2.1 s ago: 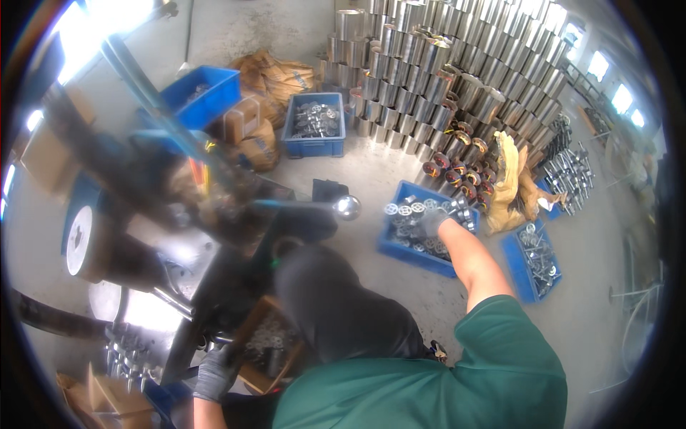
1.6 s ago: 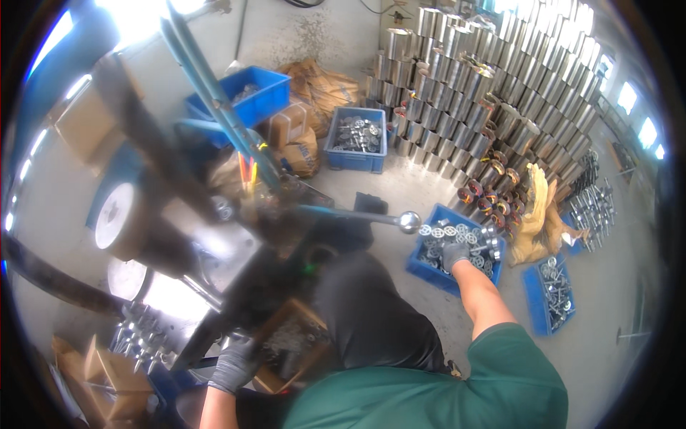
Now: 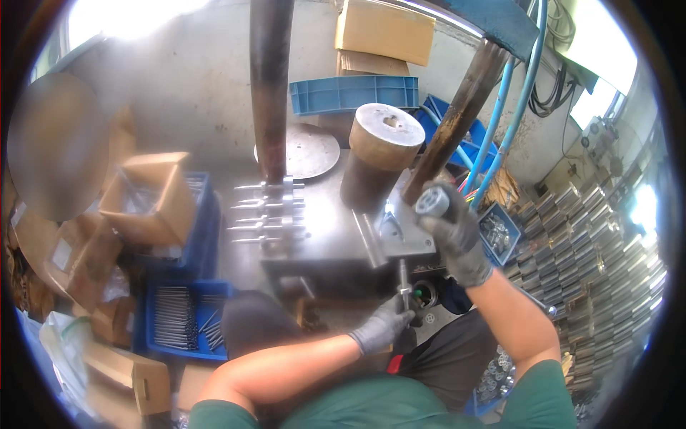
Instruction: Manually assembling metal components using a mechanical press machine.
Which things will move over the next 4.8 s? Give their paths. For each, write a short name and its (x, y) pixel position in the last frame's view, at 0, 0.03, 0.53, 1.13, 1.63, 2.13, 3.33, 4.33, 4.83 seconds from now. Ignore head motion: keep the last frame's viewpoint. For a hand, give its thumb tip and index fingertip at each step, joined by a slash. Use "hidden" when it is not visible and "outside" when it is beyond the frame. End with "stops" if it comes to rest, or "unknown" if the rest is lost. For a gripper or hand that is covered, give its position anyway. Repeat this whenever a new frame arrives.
round perforated metal rotor: (432, 202) (431, 192) (404, 119) (398, 117) stops
steel shaft with bearing: (404, 290) (402, 292) (393, 284) (393, 267) (392, 268) (367, 96) (384, 81) (382, 88) (385, 95)
steel sleeve tube: (374, 239) (374, 239) (375, 244) (376, 236) (403, 236) (300, 53) (378, 37) (378, 44) (381, 44)
blue press lever with ball knob: (525, 294) (525, 294) (525, 294) (525, 294) (500, 273) (516, 257) (490, 289) (492, 291) (515, 242)
left hand: (415, 313)/(416, 301) (414, 314)/(415, 304) (410, 301)/(408, 297) (403, 279)/(403, 276) (392, 279)/(392, 261) (369, 91)/(356, 83) (389, 93)/(385, 84) (392, 95)/(386, 79) (387, 81)/(378, 77)
right hand: (420, 222)/(427, 186) (423, 211)/(430, 175) (404, 131)/(412, 105) (410, 126)/(414, 107) (518, 287)/(520, 278) (542, 230)/(552, 211) (491, 341)/(497, 330) (498, 336)/(507, 335) (549, 202)/(554, 184)

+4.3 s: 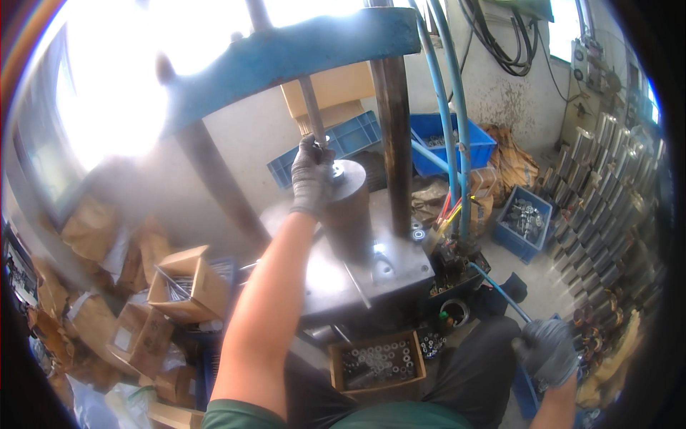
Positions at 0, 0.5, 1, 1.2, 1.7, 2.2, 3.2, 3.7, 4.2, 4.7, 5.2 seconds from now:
round perforated metal rotor: (336, 172) (336, 172) (336, 172) (336, 172) (336, 172) (336, 172) (336, 172) (335, 171) (371, 263) (397, 337) (391, 347)
steel shaft with bearing: (323, 148) (326, 154) (325, 152) (325, 153) (328, 155) (330, 155) (331, 155) (329, 155) (363, 244) (391, 324) (385, 333)
steel sleeve tube: (311, 105) (312, 104) (309, 102) (308, 104) (317, 108) (319, 110) (319, 111) (315, 111) (333, 216) (374, 290) (365, 285)
blue press lever with ball knob: (504, 295) (505, 240) (502, 300) (500, 299) (504, 292) (504, 291) (506, 278) (502, 230) (504, 237) (510, 267) (507, 267)
left hand: (333, 150)/(323, 138) (320, 142)/(314, 141) (321, 137)/(327, 140) (319, 139)/(324, 141) (326, 142)/(327, 144) (327, 146)/(330, 148) (325, 149)/(331, 145) (327, 148)/(330, 144) (350, 221)/(354, 206) (385, 304)/(395, 311) (382, 311)/(393, 321)
right hand: (516, 343)/(528, 339) (526, 180)/(523, 158) (522, 356)/(523, 351) (514, 355)/(524, 352) (522, 346)/(527, 341) (525, 340)/(523, 333) (540, 289)/(537, 277) (509, 158)/(511, 156) (511, 177)/(510, 167) (538, 253)/(538, 239) (541, 253)/(539, 237)

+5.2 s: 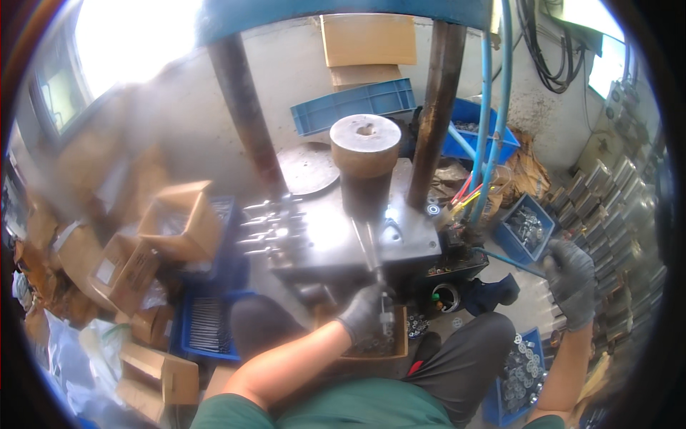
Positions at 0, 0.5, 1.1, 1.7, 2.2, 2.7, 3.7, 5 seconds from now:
round perforated metal rotor: (386, 317) (329, 294) (290, 267) stops
steel shaft with bearing: (384, 302) (311, 288) (273, 269) stops
blue press lever with ball knob: (514, 264) (509, 268) (508, 274) (519, 282) stops
left hand: (383, 279)/(390, 291) (301, 279)/(304, 281) (279, 269)/(282, 271) (365, 250)/(365, 240) (374, 263)/(372, 251) (370, 265)/(368, 253) (372, 269)/(371, 256) (365, 265)/(359, 244)
right hand: (550, 259)/(553, 244) (548, 278)/(548, 264) (525, 301)/(528, 281) (407, 339)/(405, 335) (378, 350)/(378, 343) (371, 353)/(370, 347) (376, 343)/(370, 337) (424, 236)/(421, 229)

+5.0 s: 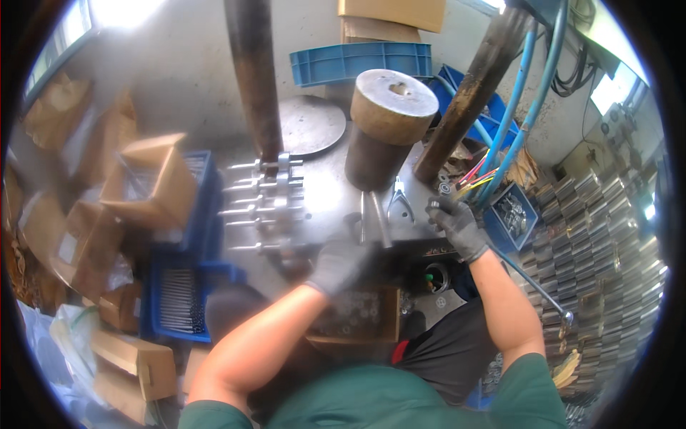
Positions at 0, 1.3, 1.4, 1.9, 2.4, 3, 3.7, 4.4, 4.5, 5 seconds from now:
slim steel shaft: (362, 218) (419, 249) (418, 248) (421, 247) (422, 233) (458, 265) (511, 355) hidden hidden hidden
small ball bearing: hidden (424, 215) (421, 221) (426, 226) (414, 239) hidden hidden hidden hidden hidden
handful of small ball bearings: (434, 206) hidden hidden hidden (420, 215) stops
left hand: (365, 242)/(358, 217) (414, 280)/(416, 272) (414, 278)/(415, 269) (410, 275)/(412, 262) (408, 267)/(412, 252) (356, 218)/(354, 204) (335, 220)/(334, 208) (337, 222)/(336, 213) stops
right hand: (430, 215)/(426, 206) (432, 221)/(424, 207) (435, 220)/(425, 209) (437, 216)/(421, 213) (427, 227)/(411, 223) (453, 271)/(446, 265) (507, 361)/(510, 355) (503, 349)/(503, 348) (503, 349)/(504, 349) (499, 350)/(501, 359)

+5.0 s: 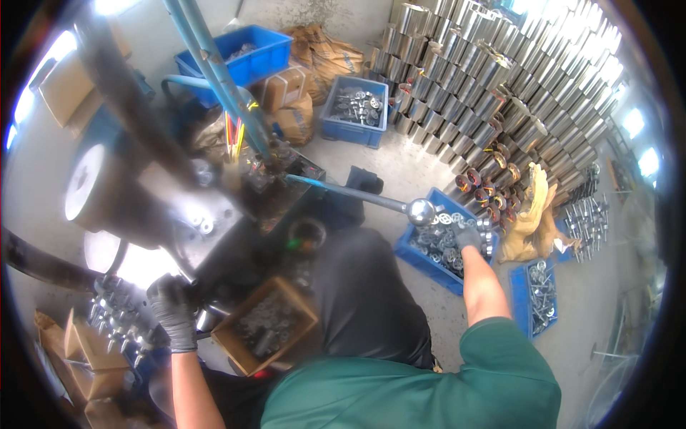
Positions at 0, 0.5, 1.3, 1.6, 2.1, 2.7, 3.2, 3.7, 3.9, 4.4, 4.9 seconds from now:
steel sleeve tube: (180, 265) (180, 265) (180, 265) (180, 265) (180, 265) (193, 252) (193, 250) (194, 251) (186, 257) (38, 220) (36, 146)
blue press lever with ball knob: (354, 193) (354, 193) (354, 193) (354, 193) (354, 193) (354, 193) (354, 193) (354, 193) (332, 186) (308, 153) (291, 141)
round perforated metal rotor: hidden hidden (217, 270) (158, 280) (96, 248) (88, 160) (78, 170) (78, 176) stops
slim steel shaft: hidden (447, 270) (257, 294) (214, 292) (223, 263) (246, 277) (238, 268) (228, 272) (223, 284) (70, 224) (68, 168)
small ball bearing: hidden hidden hidden hidden (225, 266) (244, 275) (230, 263) (218, 265) (213, 278) hidden hidden
left hand: (172, 286)/(164, 279) (184, 286)/(172, 277) (266, 307)/(269, 284) (237, 290)/(237, 262) (250, 294)/(245, 272) (280, 290)/(272, 282) (258, 278)/(256, 269) (234, 274)/(229, 264) (227, 281)/(218, 270) (77, 223)/(63, 210) (64, 158)/(54, 152)
right hand: (447, 225)/(459, 229) (448, 244)/(443, 254) (231, 292)/(216, 250) (168, 292)/(160, 259) (108, 256)/(103, 207) (93, 165)/(96, 130) (86, 161)/(92, 137) (286, 186)/(273, 164) (386, 193)/(365, 193) (313, 90)/(299, 86) (255, 77)/(265, 46)

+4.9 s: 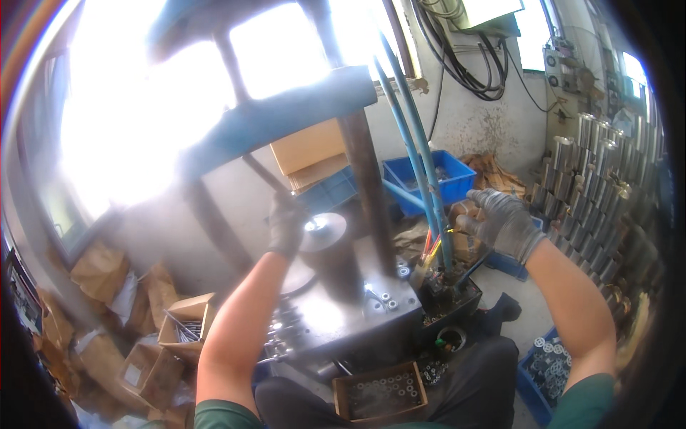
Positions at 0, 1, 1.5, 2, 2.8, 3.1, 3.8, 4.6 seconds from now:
steel sleeve tube: (264, 174) (294, 159) (297, 159) (299, 162) (295, 158) (295, 164) (298, 168) (303, 169)
blue press lever with ball knob: (475, 265) (479, 317) (476, 317) stops
slim steel shaft: (298, 210) (309, 200) (311, 200) (312, 202) (311, 205) stops
left hand: (297, 202)/(289, 192) (316, 201)/(320, 203) (315, 202)/(319, 203) (315, 201)/(318, 201) (300, 195)/(310, 196) (300, 196)/(309, 200) (307, 199)/(313, 204) (311, 202)/(316, 204)
right hand: (467, 220)/(474, 198) (507, 369)/(517, 366) (509, 363)/(520, 359) (509, 342)/(517, 335) (511, 360)/(518, 352) (509, 368)/(520, 363) (514, 356)/(514, 349) (517, 354)/(516, 347)

